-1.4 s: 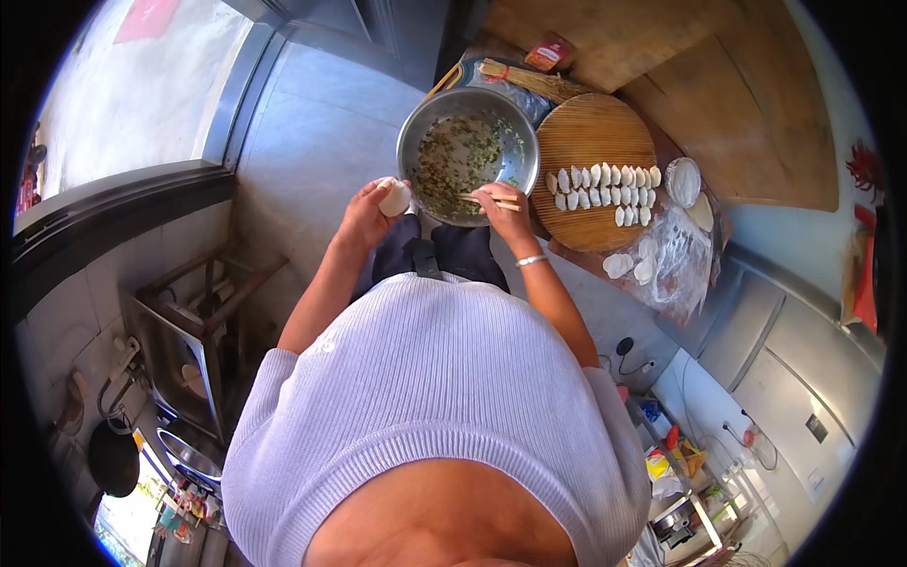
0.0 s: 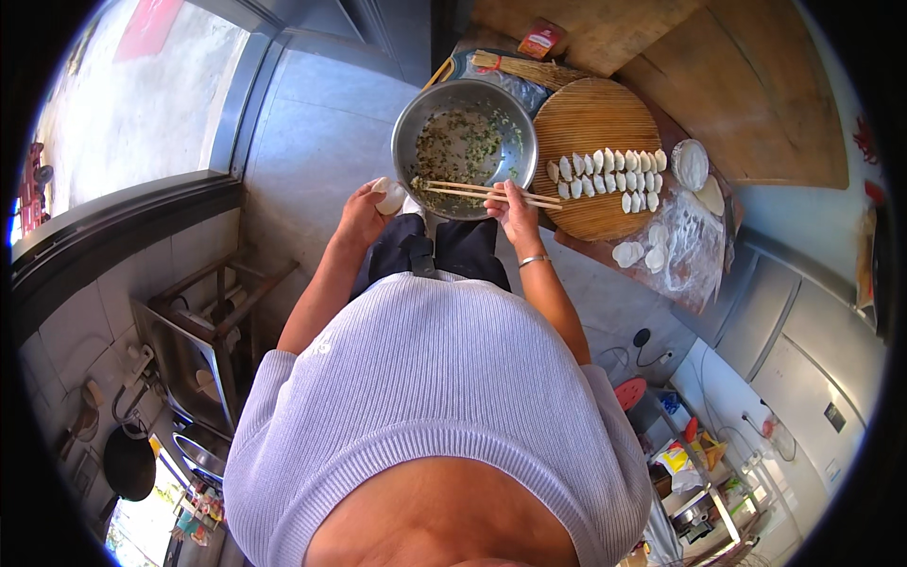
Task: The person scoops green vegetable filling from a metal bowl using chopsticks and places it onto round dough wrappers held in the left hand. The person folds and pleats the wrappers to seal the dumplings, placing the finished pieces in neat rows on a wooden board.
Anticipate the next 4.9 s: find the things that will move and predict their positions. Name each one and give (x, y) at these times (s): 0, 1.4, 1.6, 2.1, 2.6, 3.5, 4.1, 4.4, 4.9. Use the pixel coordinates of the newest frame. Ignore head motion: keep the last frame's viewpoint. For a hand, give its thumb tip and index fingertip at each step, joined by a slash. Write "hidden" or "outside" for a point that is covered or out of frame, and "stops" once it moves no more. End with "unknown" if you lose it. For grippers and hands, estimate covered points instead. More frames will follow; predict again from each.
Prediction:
pair of wooden chopsticks: (490, 193) (506, 187) (488, 183) (496, 189) (516, 201) (518, 217) (528, 211) (521, 202) (497, 189)
round dough dumpling wrapper: (388, 196) (395, 197) (395, 196) (394, 195) (427, 185) (442, 181) (435, 183) (414, 181) (400, 184)
left hand: (382, 189)/(390, 177) (390, 192)/(399, 179) (391, 191)/(399, 179) (388, 187)/(398, 177) (423, 189)/(433, 169) (431, 199)/(445, 164) (408, 159)/(440, 165) (382, 159)/(417, 163) (370, 164)/(403, 167)
right hand: (509, 181)/(497, 186) (509, 173)/(501, 177) (479, 173)/(477, 174) (503, 174)/(494, 181) (528, 191)/(516, 195) (524, 204)/(515, 209) (554, 200)/(538, 206) (519, 192)/(516, 193) (496, 174)/(490, 181)

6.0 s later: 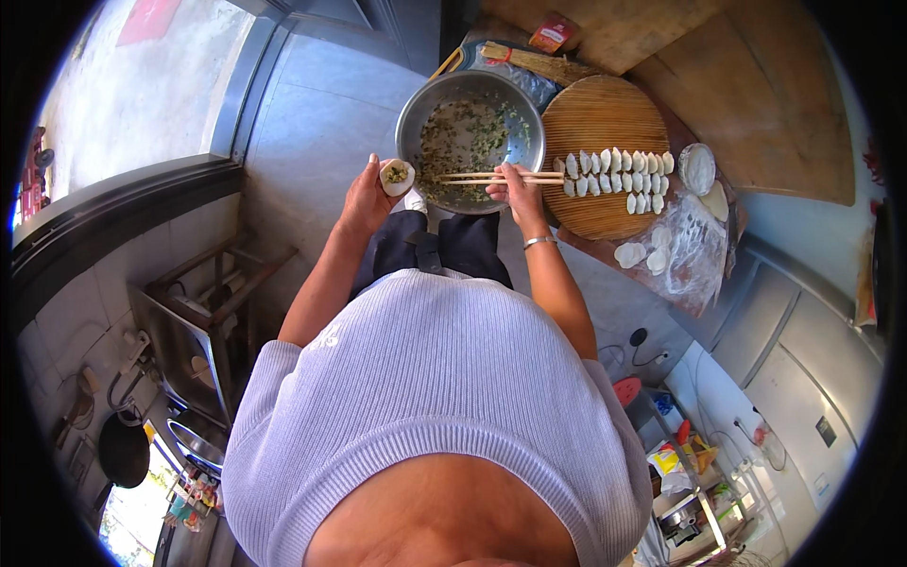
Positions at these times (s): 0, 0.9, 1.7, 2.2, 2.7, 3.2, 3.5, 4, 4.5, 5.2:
pair of wooden chopsticks: (500, 179) (534, 198) (541, 207) (533, 205) (536, 203) (491, 197) (505, 196) (517, 187) (534, 199) (534, 199)
round dough dumpling wrapper: (397, 177) (441, 171) (437, 167) (444, 171) (439, 160) (442, 162) (451, 161) (468, 151) (493, 168) (500, 184)
left hand: (371, 156)/(399, 160) (409, 143)/(445, 152) (400, 141)/(439, 148) (407, 144)/(448, 152) (393, 138)/(437, 141) (411, 138)/(443, 145) (416, 137)/(447, 148) (438, 135)/(466, 131) (463, 146)/(494, 148) (491, 180)/(510, 168)
right hand: (505, 163)/(497, 169) (557, 193)/(542, 192) (566, 200)/(552, 203) (553, 193)/(537, 198) (554, 193)/(541, 197) (494, 204)/(500, 197) (523, 220)/(530, 213) (539, 202)/(541, 201) (494, 188)/(505, 172) (506, 184)/(521, 175)

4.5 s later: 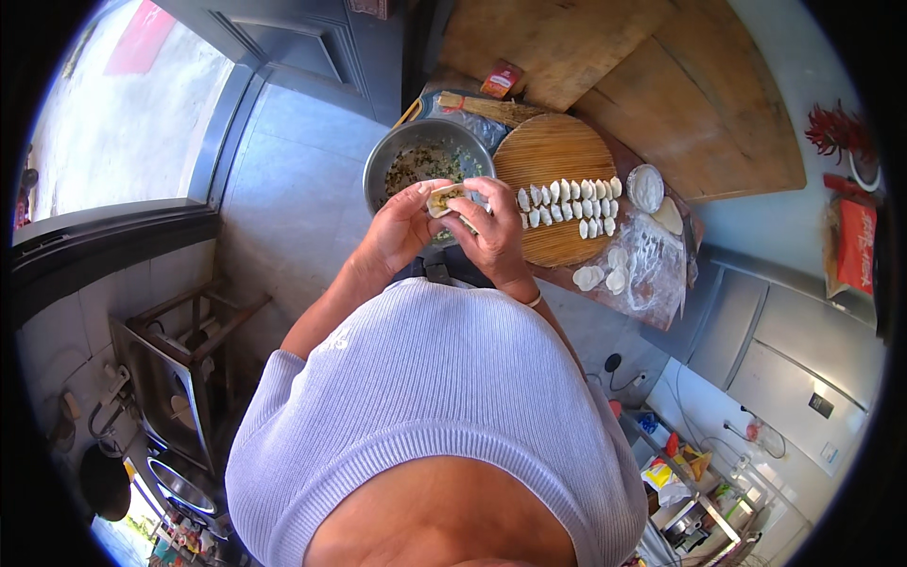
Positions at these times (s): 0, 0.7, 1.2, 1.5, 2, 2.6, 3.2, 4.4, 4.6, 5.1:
round dough dumpling wrapper: (446, 200) (452, 213) (457, 214) (455, 207) (469, 208) (474, 202) (477, 209) (489, 211) (519, 221) (557, 234)
left hand: (420, 183)/(446, 184) (444, 209)/(459, 198) (464, 228)/(463, 192) (443, 214)/(445, 195) (451, 217)/(456, 203) (457, 213)/(457, 202) (470, 224)/(472, 199) (474, 221)/(485, 186) (480, 223)/(491, 200) (513, 259)/(538, 218)
right hand: (448, 217)/(456, 201) (457, 212)/(469, 203) (461, 219)/(471, 213) (457, 216)/(470, 180) (486, 216)/(497, 190) (490, 210)/(498, 185) (487, 212)/(491, 196) (485, 223)/(490, 215) (492, 226)/(501, 216) (550, 240)/(552, 236)

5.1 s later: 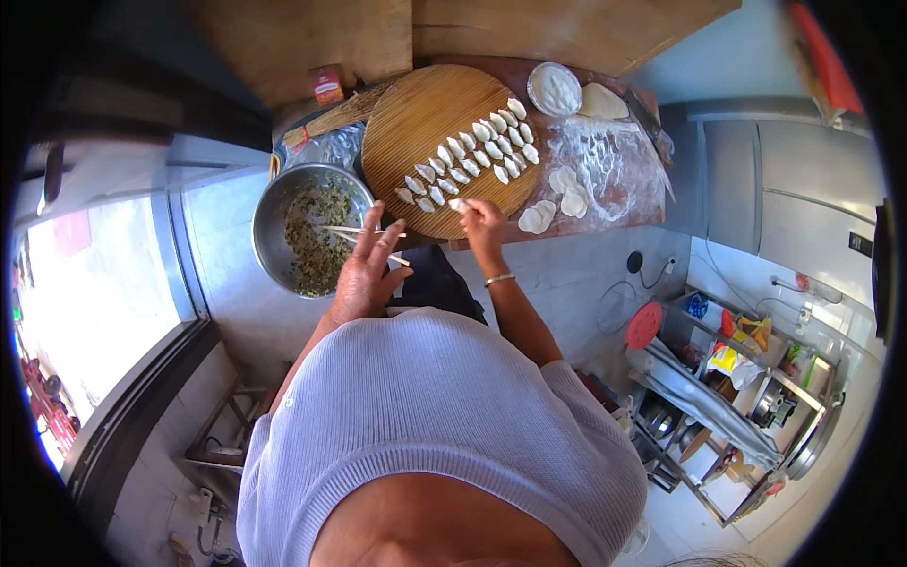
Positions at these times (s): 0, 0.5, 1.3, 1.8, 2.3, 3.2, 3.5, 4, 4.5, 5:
pair of wooden chopsticks: (366, 240) (366, 240) (366, 240) (366, 240) (357, 236) (339, 242) (329, 241) (351, 257) (381, 250) (375, 252)
round dough dumpling wrapper: (459, 206) (487, 182) stops
round dough dumpling wrapper: (533, 220) (533, 220) (525, 222) (517, 214) (301, 283) (263, 301) (261, 307) (266, 307) (271, 301) (273, 301)
left hand: (405, 272)/(401, 223) (380, 246)/(378, 218) (378, 253)/(380, 231) (377, 277)/(375, 253) (300, 270)/(302, 265) (257, 289)/(263, 283) (253, 296)/(260, 289) (259, 296)/(267, 290) (264, 288)/(271, 284) (264, 292)/(272, 283)
right hand: (463, 210)/(463, 204) (488, 189)/(490, 182) (526, 226)/(530, 224) (517, 215)/(522, 212) (372, 244)/(377, 217) (349, 250)/(349, 244) (312, 242)/(315, 238) (338, 260)/(340, 256) (369, 246)/(371, 245) (369, 239)/(370, 246)

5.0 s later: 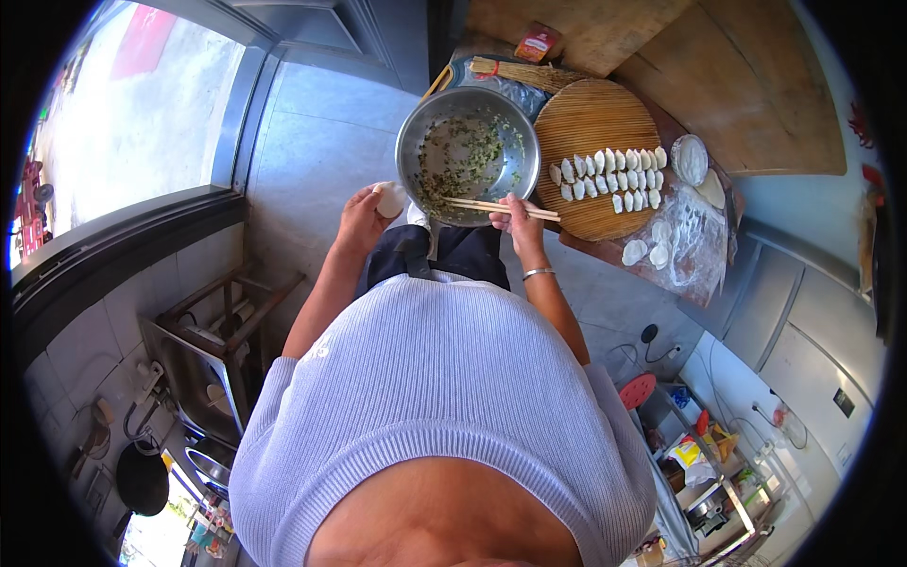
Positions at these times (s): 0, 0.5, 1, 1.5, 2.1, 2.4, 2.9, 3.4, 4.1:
pair of wooden chopsticks: (502, 208) (506, 208) (516, 215) (534, 219) (524, 197) (490, 199) (509, 202) (524, 211) (536, 219)
round dough dumpling wrapper: (390, 200) (396, 199) (433, 188) (439, 187) (408, 187) (395, 189) (400, 189) (438, 188) (443, 190)
left hand: (379, 186)/(389, 183) (385, 187)/(397, 182) (426, 194)/(438, 175) (427, 196)/(443, 170) (402, 199)/(414, 172) (389, 200)/(398, 174) (395, 200)/(405, 175) (427, 202)/(442, 172) (428, 204)/(448, 173)
right hand: (511, 194)/(502, 200) (530, 196)/(519, 203) (532, 209)/(521, 210) (563, 212)/(547, 216) (538, 188)/(530, 191) (486, 187)/(484, 192) (534, 188)/(525, 197) (546, 204)/(538, 208) (561, 213)/(550, 213)

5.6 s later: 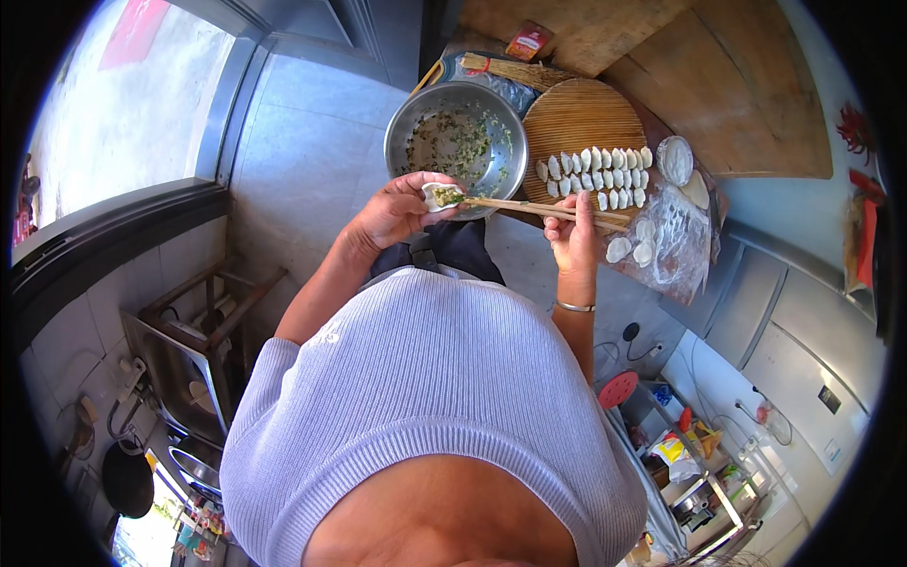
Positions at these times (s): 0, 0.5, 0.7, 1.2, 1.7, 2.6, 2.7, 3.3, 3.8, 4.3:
pair of wooden chopsticks: (543, 211) (543, 215) (543, 210) (531, 211) (559, 198) (487, 229) (494, 216) stops
round dough dumpling wrapper: (444, 197) (448, 198) (449, 195) (449, 196) (432, 187) (465, 181) (470, 179) (496, 193) (499, 204) (517, 192)
left hand: (426, 211)/(451, 179) (432, 211)/(459, 179) (431, 212)/(460, 180) (429, 211)/(457, 179) (416, 176)/(437, 169) (450, 186)/(469, 160) (454, 184)/(475, 159) (485, 205)/(507, 181) (506, 219)/(507, 173) (502, 202)/(508, 176)
right hand: (588, 193)/(570, 205) (585, 199)/(569, 209) (586, 207)/(575, 208) (561, 221)/(564, 212) (583, 204)/(578, 200) (494, 217)/(491, 207) (502, 215)/(505, 199) (505, 197)/(521, 192) (505, 210)/(517, 198) (512, 205)/(533, 177)

